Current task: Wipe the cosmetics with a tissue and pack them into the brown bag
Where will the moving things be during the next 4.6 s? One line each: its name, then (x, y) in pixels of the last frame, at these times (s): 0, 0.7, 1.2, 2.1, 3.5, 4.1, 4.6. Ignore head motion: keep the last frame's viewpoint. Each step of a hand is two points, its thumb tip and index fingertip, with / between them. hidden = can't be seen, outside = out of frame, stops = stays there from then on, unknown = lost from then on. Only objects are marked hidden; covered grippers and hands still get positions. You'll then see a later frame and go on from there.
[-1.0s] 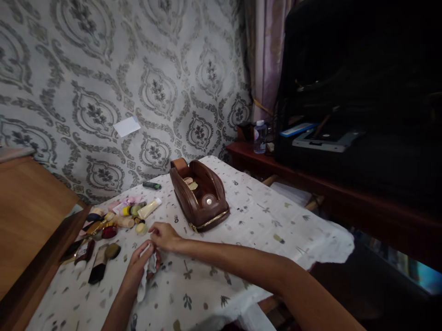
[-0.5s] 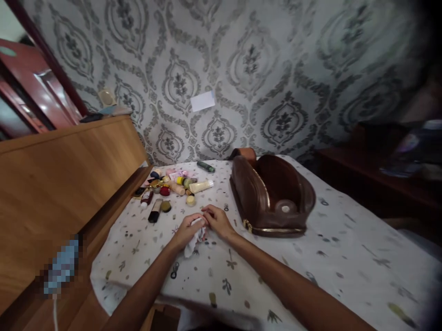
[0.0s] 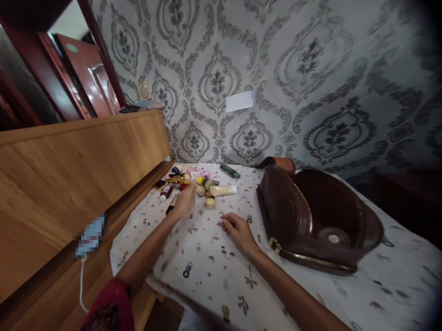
white tissue: hidden hidden hidden (187, 192) hidden (221, 206) (218, 205)
frosted jar with gold lid: (186, 177) (182, 180) (179, 182) (192, 191) hidden (218, 215) (222, 216)
right hand: (223, 220)/(220, 219) (221, 219)/(220, 220) (221, 219)/(219, 220) (221, 220)/(219, 220) (219, 223)/(221, 213) (217, 224)/(219, 208) (217, 224)/(221, 208)

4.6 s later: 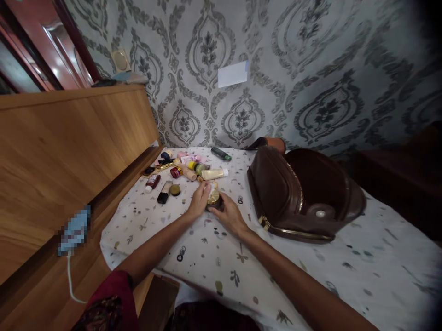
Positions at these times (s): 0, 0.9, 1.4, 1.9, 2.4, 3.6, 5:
white tissue: (211, 188) (211, 191) (197, 183) (210, 166) (205, 182) (190, 214) (191, 212)
frosted jar with gold lid: (214, 199) (214, 203) (206, 203) (213, 204) (211, 206) (204, 202) (205, 204)
left hand: (210, 184)/(213, 187) (210, 186)/(214, 191) (189, 170)/(198, 176) (201, 155)/(207, 159) (197, 166)/(202, 173) (199, 192)/(206, 206) (203, 197)/(202, 204)
right hand: (209, 207)/(213, 191) (207, 206)/(213, 194) (205, 210)/(210, 199) (207, 212)/(212, 199) (206, 216)/(210, 201) (207, 212)/(208, 191) (211, 205)/(210, 194)

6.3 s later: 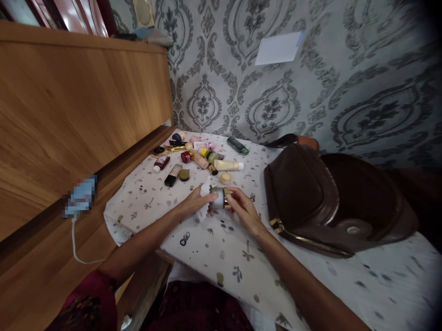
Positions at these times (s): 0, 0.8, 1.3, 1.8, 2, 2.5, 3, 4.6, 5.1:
white tissue: (204, 202) (212, 204) (207, 199) (211, 201) (217, 206) (228, 196) (218, 193) stops
frosted jar with gold lid: (220, 198) (226, 199) (222, 194) (230, 193) (228, 195) (231, 202) (261, 191) hidden hidden
left hand: (219, 195)/(217, 193) (224, 192)/(219, 196) (212, 175)/(228, 196) (218, 180)/(224, 197) (219, 180)/(222, 190) (233, 198)/(232, 191) (227, 175)/(222, 180) (231, 193)/(225, 194) (230, 193)/(223, 195)
right hand: (226, 196)/(223, 191) (220, 208)/(224, 194) (217, 205)/(228, 186) (220, 203)/(231, 185) (224, 204)/(229, 187) (220, 207)/(227, 195) (248, 203)/(261, 181) (308, 194)/(311, 192) (326, 198)/(325, 197)

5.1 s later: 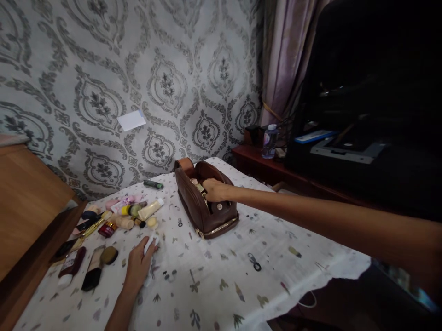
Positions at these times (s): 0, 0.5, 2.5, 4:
white tissue: (149, 246) (149, 244) hidden (131, 265)
red jar with gold band: (107, 229) (107, 229) hidden (153, 245)
right hand: (201, 198)/(203, 197) (223, 230)/(210, 218) (153, 243)/(150, 244) (140, 264)/(141, 244)

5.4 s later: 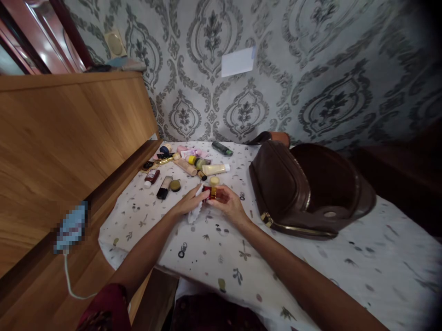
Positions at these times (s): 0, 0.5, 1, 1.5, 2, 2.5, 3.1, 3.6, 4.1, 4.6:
white tissue: hidden (195, 208) (197, 207) (204, 213) (316, 235) (312, 241) (308, 247) (305, 247) (304, 246) (301, 244)
red jar with gold band: (211, 192) (211, 191) (216, 192) (255, 196) (339, 180) (319, 202) (307, 204) hidden hidden hidden
right hand: (208, 201)/(213, 190) (208, 200)/(215, 187) (212, 196)/(216, 185) (252, 206)/(261, 184) (337, 187)/(338, 168) (337, 213)/(327, 203) (319, 219)/(306, 206) (310, 218)/(296, 194) (302, 213)/(293, 202) (311, 214)/(297, 204)

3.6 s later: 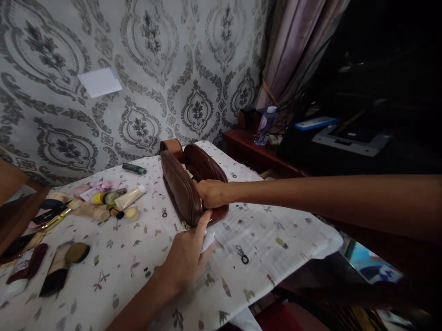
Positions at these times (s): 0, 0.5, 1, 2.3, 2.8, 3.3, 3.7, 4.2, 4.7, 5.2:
white tissue: (208, 241) (207, 240) (205, 239) (206, 243) (208, 242) (135, 221) (115, 211) (95, 200) (103, 211) (113, 226)
small jar with yellow lid: (98, 198) (98, 198) (98, 198) (98, 198) (98, 198) (98, 198) (98, 198) (106, 203) (115, 210) (127, 218)
left hand: (210, 238)/(211, 212) (210, 237)/(210, 212) (206, 235)/(209, 214) (208, 240)/(207, 212) (208, 243)/(208, 212) (135, 222)/(137, 213) (114, 232)/(115, 223) (93, 207)/(96, 196) (98, 204)/(102, 191) (126, 224)/(124, 210)
right hand: (206, 209)/(194, 191) (200, 208)/(194, 200) (204, 206)/(196, 201) unknown

